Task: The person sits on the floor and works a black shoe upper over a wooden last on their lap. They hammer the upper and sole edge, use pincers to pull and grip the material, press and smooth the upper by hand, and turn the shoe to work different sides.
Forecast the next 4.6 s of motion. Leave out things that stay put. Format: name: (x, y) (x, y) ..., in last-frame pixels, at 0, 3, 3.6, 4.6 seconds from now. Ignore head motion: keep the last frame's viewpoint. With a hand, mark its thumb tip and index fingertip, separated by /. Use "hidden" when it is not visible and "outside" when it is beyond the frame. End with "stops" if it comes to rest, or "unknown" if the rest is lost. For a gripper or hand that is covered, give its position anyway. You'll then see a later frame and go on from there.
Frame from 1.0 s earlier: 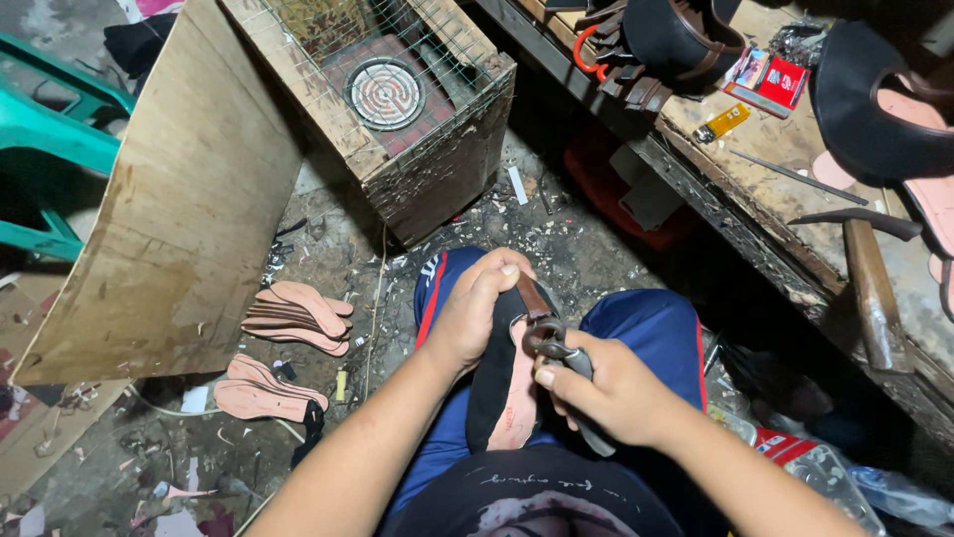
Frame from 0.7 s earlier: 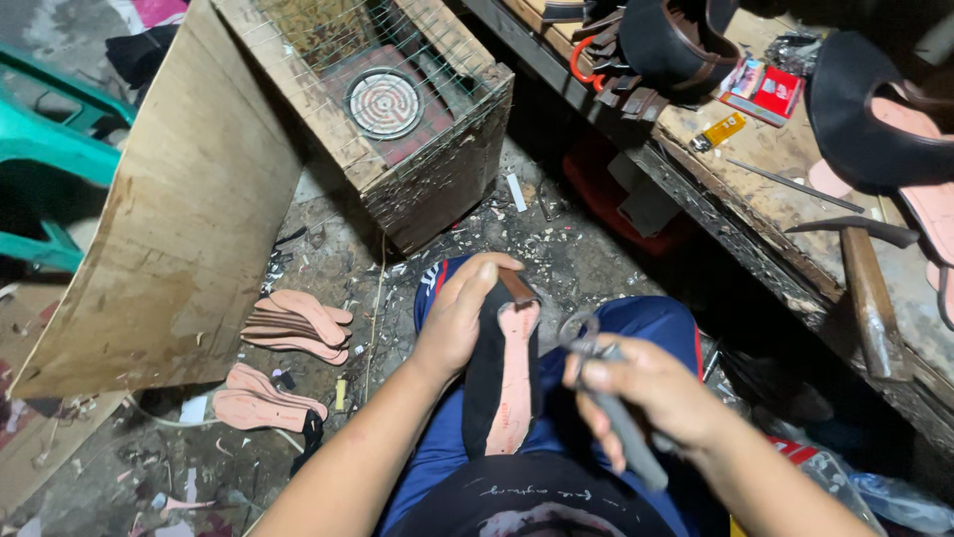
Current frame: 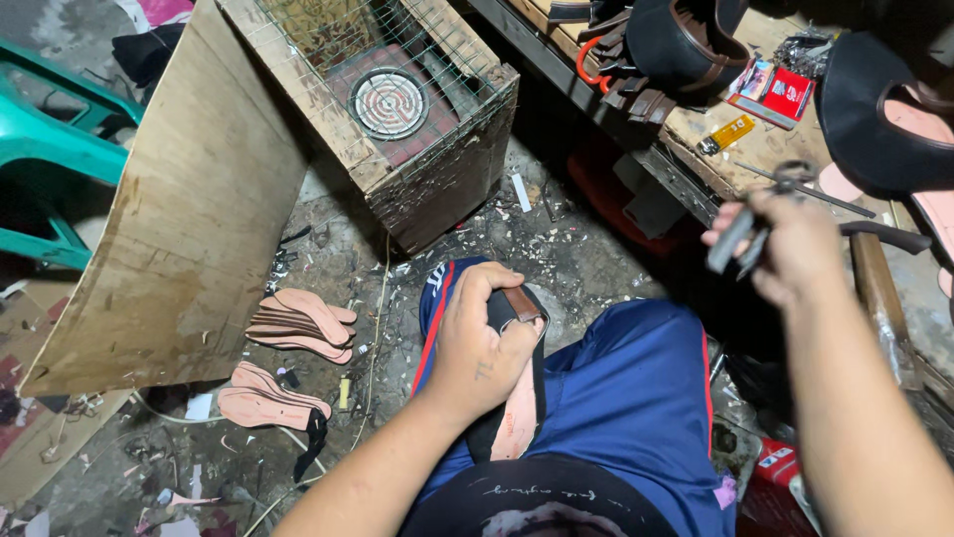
black shoe on wooden last: (511, 373) (353, 113) (353, 112) (457, 310)
left hand: (527, 321)/(510, 280) (342, 123)/(327, 116) (345, 122)/(329, 114) (425, 342)/(452, 266)

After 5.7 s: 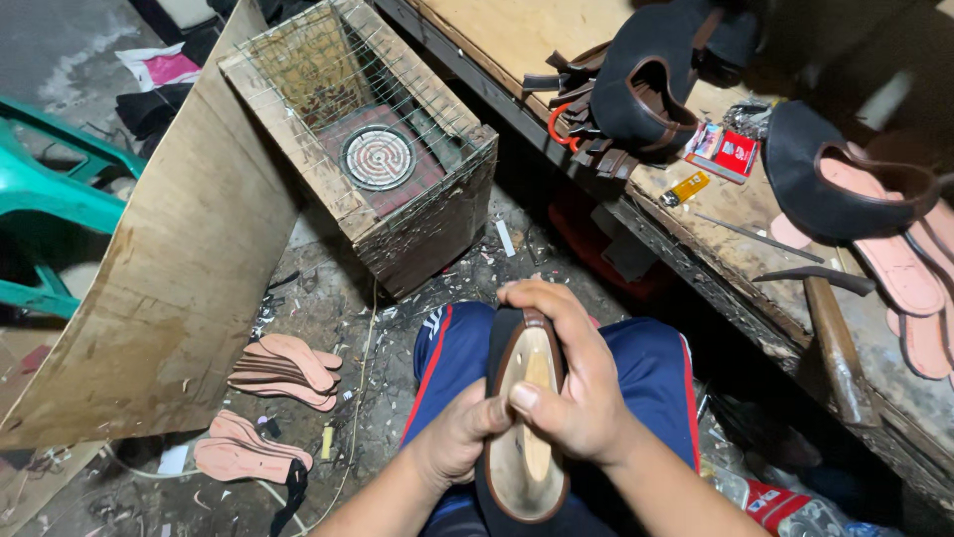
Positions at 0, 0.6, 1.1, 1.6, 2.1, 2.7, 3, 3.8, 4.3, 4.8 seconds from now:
black shoe on wooden last: (523, 415) (495, 319) (516, 310) (559, 353) (580, 375) (526, 376) (516, 370) (520, 387) stops
metal pincers: (614, 503) (613, 503) (613, 502) (630, 446) (621, 431) (551, 398) (541, 400) (542, 397) (533, 408) (525, 411)
left hand: (498, 407)/(557, 372) (457, 341)/(483, 308) (530, 321)/(475, 219) (567, 384)/(571, 303) (579, 404)/(588, 331) (519, 390)/(522, 340) (501, 388)/(505, 342) (510, 410)/(515, 361) (505, 405)/(503, 365) (497, 406)/(491, 370)
right hand: (518, 393)/(516, 294) (523, 398)/(516, 328) (596, 505)/(619, 439) (618, 473)/(611, 422) (616, 458)/(636, 433) (566, 431)/(580, 413) (543, 433)/(533, 392) (572, 434)/(566, 413) (560, 419)/(562, 409) (538, 435)/(548, 421)

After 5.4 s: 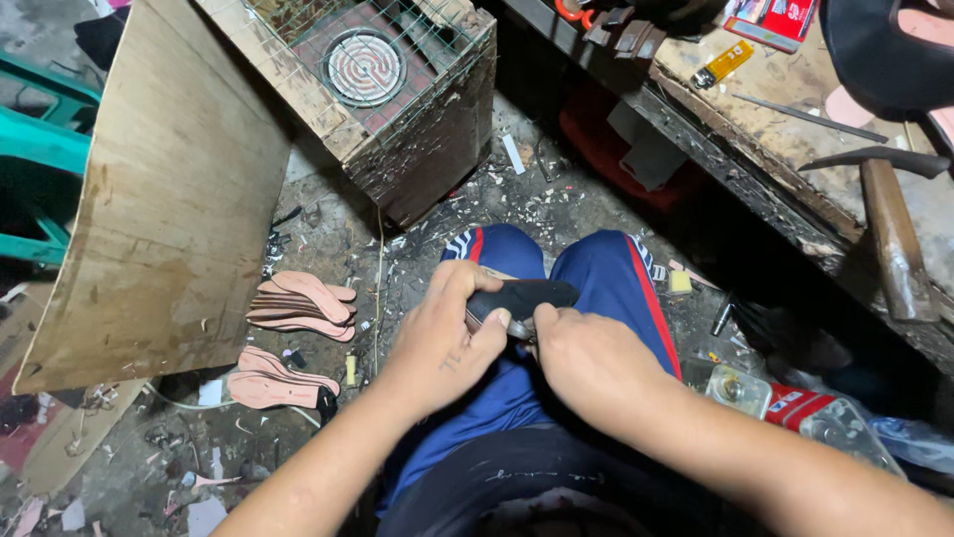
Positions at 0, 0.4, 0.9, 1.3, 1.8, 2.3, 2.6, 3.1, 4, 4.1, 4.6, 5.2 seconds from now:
black shoe on wooden last: (520, 301) (519, 301) (518, 290) (521, 292) (517, 288) (521, 292) (555, 298) (562, 291) (572, 279) (565, 280) (573, 277) (578, 275)
metal pincers: (526, 333) (520, 329) (525, 354) (524, 364) (524, 348) (619, 409) (627, 422) (653, 443) stops
wooden-handled hammer: (891, 224) (891, 224) (891, 224) (891, 224) (891, 224) (891, 224) (891, 224) (902, 207) (652, 305) (647, 320) (573, 290) (559, 294)
left hand: (498, 321)/(487, 286) (494, 324)/(488, 290) (477, 288)/(482, 263) (481, 291)/(489, 266) (484, 290)/(486, 266) (455, 284)/(465, 265) (472, 283)/(485, 271) (495, 284)/(495, 268) (522, 319)/(509, 251) (520, 320)/(508, 253) (519, 318)/(508, 251) (524, 315)/(513, 247)
right hand: (529, 344)/(557, 327) (515, 351)/(548, 332) (501, 376)/(495, 353) (504, 358)/(487, 348) (504, 357)/(496, 352) (622, 438)/(609, 373) (637, 452)/(620, 400) (820, 291)/(885, 258) (652, 363)/(651, 342) (619, 351)/(625, 332) (582, 338)/(604, 313) (575, 337)/(587, 317)

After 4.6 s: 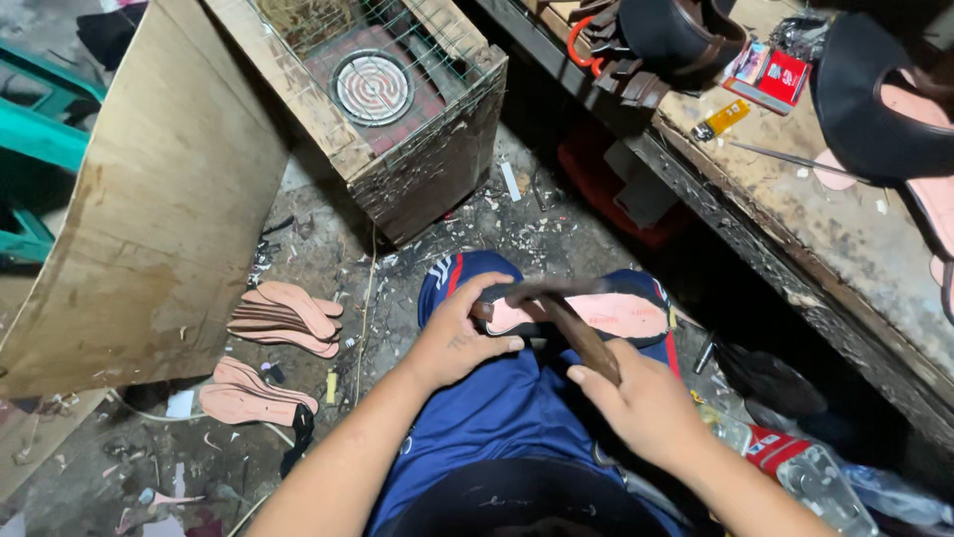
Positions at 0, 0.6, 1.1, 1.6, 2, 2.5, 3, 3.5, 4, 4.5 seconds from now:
black shoe on wooden last: (571, 313) (576, 311) (534, 331) (572, 380) (578, 387) (578, 391) (606, 369) (596, 367) (587, 369) (596, 358)
metal pincers: (641, 485) (641, 485) (641, 485) (641, 485) (641, 485) (697, 452) (673, 377) (659, 358) (650, 351) (660, 355)
wooden-handled hammer: (574, 328) (561, 332) (877, 294) (911, 328) stops
left hand: (516, 350)/(509, 283) (520, 348)/(514, 279) (504, 369)/(505, 275) (605, 316)/(623, 282) (622, 366)/(639, 286) (632, 346)/(647, 294) (640, 368)/(660, 305) (641, 351)/(652, 304) (637, 345)/(649, 316) (641, 350)/(649, 321)
right hand: (578, 375)/(600, 351) (572, 374)/(583, 354) (851, 338)/(902, 306) (678, 370)/(705, 320) (661, 351)/(678, 329) (649, 469)/(653, 420) (668, 392)/(676, 359) (677, 383)/(675, 368) (657, 377)/(662, 365) (647, 380)/(660, 368)

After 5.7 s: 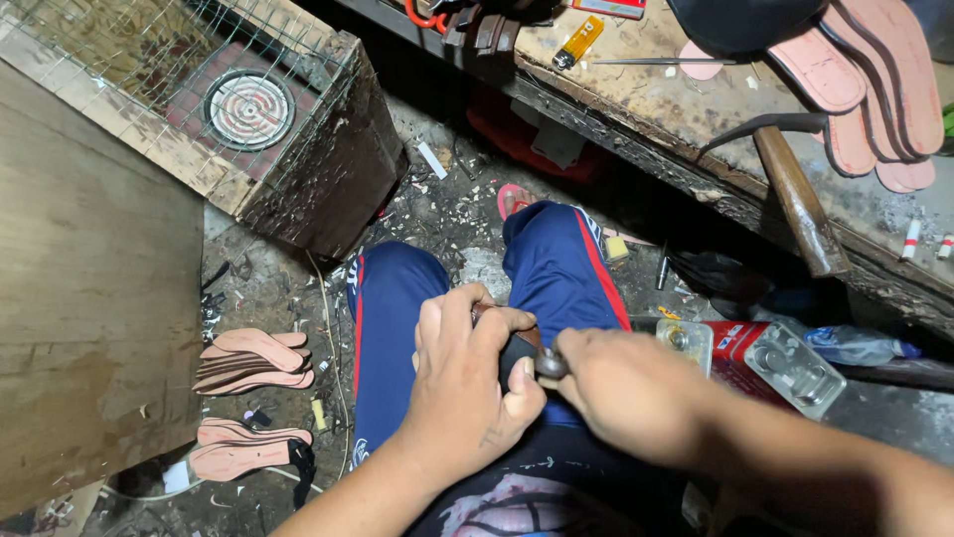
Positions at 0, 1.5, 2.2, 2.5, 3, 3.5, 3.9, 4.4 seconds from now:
black shoe on wooden last: (514, 355) (451, 377) (485, 348) (516, 323) (462, 299) (455, 306) stops
metal pincers: (555, 365) (490, 398) (581, 407) (570, 408) stops
wooden-handled hammer: (793, 189) (793, 189) (793, 189) (780, 178) (659, 284) (653, 314) (697, 329) (572, 305)
left hand: (528, 373)/(521, 317) (468, 383)/(447, 338) (507, 362)/(489, 302) (533, 347)/(546, 249) (527, 317)/(510, 244) (526, 334)/(509, 257) (527, 333)/(510, 258) (522, 325)/(501, 251)
right hand: (559, 385)/(574, 368) (505, 431)/(520, 420) (586, 416)/(581, 366) (738, 220)/(791, 168) (676, 309)/(670, 274) (635, 352)/(649, 321) (626, 339)/(642, 291) (589, 357)/(620, 329)

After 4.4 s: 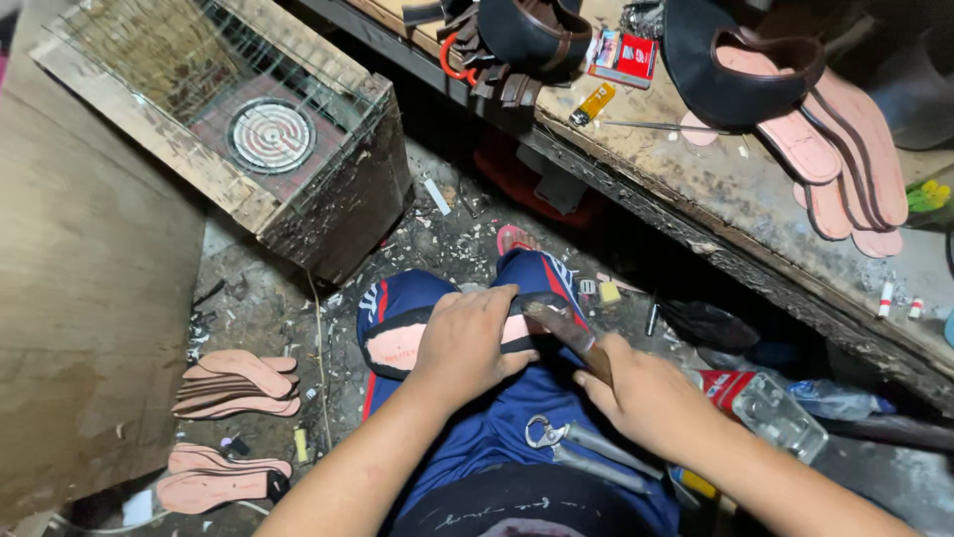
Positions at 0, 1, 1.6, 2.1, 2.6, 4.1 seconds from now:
black shoe on wooden last: (465, 336) (459, 320) (478, 317) (463, 333) (444, 343) (499, 303)
wooden-handled hammer: (578, 343) (614, 331) (580, 384) (589, 371) (597, 354) (711, 395)
left hand: (530, 360)/(515, 287) (546, 336)/(522, 276) (513, 354)/(471, 276) (497, 362)/(453, 284) (480, 370)/(429, 292) (395, 249)/(421, 257)
right hand: (593, 395)/(622, 370) (627, 397)/(632, 339) (614, 431)/(602, 364) (628, 415)/(628, 347) (617, 400)/(633, 323) (640, 411)/(638, 347)

